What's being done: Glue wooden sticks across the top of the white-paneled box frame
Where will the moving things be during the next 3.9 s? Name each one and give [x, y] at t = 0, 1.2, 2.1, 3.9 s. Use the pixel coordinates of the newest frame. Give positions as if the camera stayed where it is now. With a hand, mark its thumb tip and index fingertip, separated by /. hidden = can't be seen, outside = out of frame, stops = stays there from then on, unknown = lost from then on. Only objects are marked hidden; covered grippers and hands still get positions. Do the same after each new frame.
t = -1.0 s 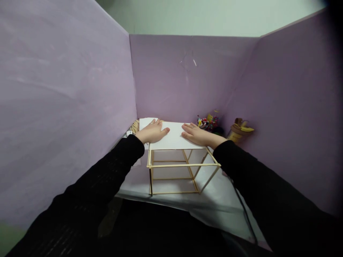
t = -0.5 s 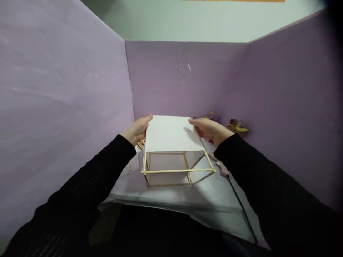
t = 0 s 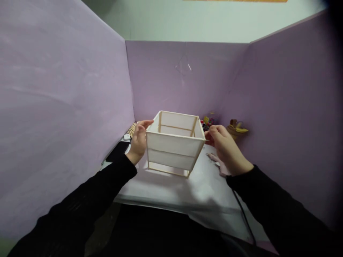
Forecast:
white-paneled wooden box frame: [174, 143] [183, 124] [179, 130] [168, 142]
left hand: [140, 121]/[148, 119] [156, 128]/[153, 127] [154, 131]/[151, 129] unknown
right hand: [207, 123]/[208, 129] [207, 128]/[213, 122] [203, 130]/[208, 124] [182, 131]/[185, 130]

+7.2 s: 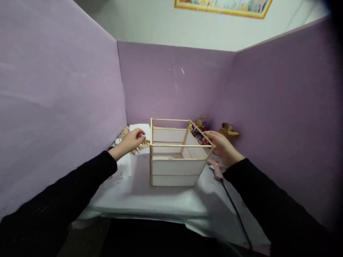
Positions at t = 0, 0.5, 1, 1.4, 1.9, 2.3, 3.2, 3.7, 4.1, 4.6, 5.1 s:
white-paneled wooden box frame: [177, 154] [181, 142] [187, 140] [191, 154] [186, 135] [188, 136] [182, 125] [173, 178] [175, 158] [191, 130] [180, 149]
left hand: [146, 138]/[145, 136] [153, 92]/[156, 107] [160, 74]/[164, 98] [195, 89]/[196, 119] [160, 76]/[163, 98] [181, 66]/[182, 99] [158, 107]/[157, 103] [155, 126]/[156, 128] [154, 117]/[155, 121] [159, 100]/[163, 111] [157, 123]/[159, 119]
right hand: [199, 132]/[197, 136] [203, 110]/[203, 108] [208, 106]/[207, 106] [206, 115]/[198, 106] [207, 107]/[203, 107] [213, 105]/[207, 107] [208, 104]/[206, 93] [187, 84]/[174, 103] [198, 83]/[187, 98] [208, 99]/[207, 101] [195, 117]/[194, 115]

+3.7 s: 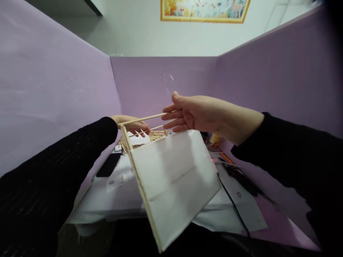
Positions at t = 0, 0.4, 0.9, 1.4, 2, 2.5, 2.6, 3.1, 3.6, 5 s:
white-paneled wooden box frame: [169, 175] [171, 157] [182, 130] [175, 149] [176, 147] [176, 146] [172, 143] [181, 155] [175, 148] [170, 152]
left hand: [149, 130]/[151, 132] [147, 122]/[149, 126] [150, 107]/[155, 116] [151, 127]/[153, 124] [157, 124]/[155, 129] [156, 120]/[153, 125] [163, 123]/[161, 129] [190, 189]/[185, 148] [154, 129]/[155, 128] [151, 185]/[143, 171]
right hand: [167, 94]/[160, 109] [178, 91]/[172, 103] [193, 102]/[193, 104] [186, 118]/[184, 117] unknown

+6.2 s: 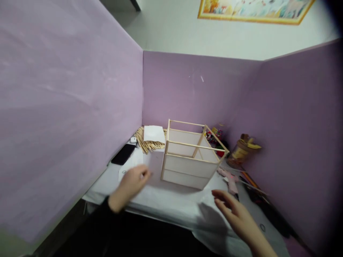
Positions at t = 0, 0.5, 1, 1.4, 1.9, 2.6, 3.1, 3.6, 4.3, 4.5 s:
thin wooden stick: hidden hidden [139, 137] [197, 194] [220, 197] [215, 192] [191, 181] [190, 180] [199, 183] [194, 179]
thin wooden stick: hidden hidden hidden hidden hidden [145, 138] [184, 180] [188, 179] [196, 182] [192, 178]
right hand: [214, 199]/[210, 195] [210, 196]/[209, 191] [204, 199]/[203, 197] [186, 202]/[181, 198] [207, 201]/[204, 203] [202, 194]/[200, 197] [188, 184]/[185, 181] [190, 181]/[188, 183] [196, 176]/[197, 182] [191, 167]/[194, 173]

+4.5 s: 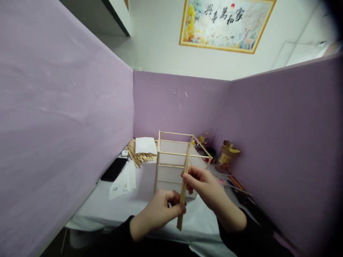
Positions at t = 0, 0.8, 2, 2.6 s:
thin wooden stick: [185, 186] hidden [181, 143] [186, 139]
thin wooden stick: [183, 186] hidden [179, 143] [185, 139]
left hand: [185, 208]/[185, 209] [164, 185]/[165, 186] [161, 183]/[160, 185] [162, 185]/[163, 188]

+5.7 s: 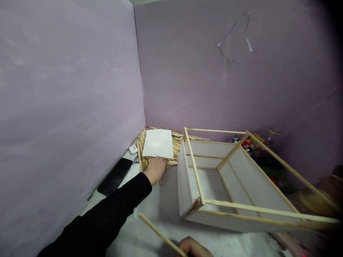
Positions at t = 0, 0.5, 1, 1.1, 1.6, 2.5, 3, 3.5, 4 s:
thin wooden stick: hidden hidden [177, 219] [175, 220] outside outside outside outside outside
thin wooden stick: hidden [158, 153] [144, 173] [142, 182] [150, 231] outside outside outside outside
left hand: [163, 164]/[164, 165] [147, 159]/[148, 162] [142, 204]/[140, 207] [141, 215]/[140, 215] outside outside outside outside outside

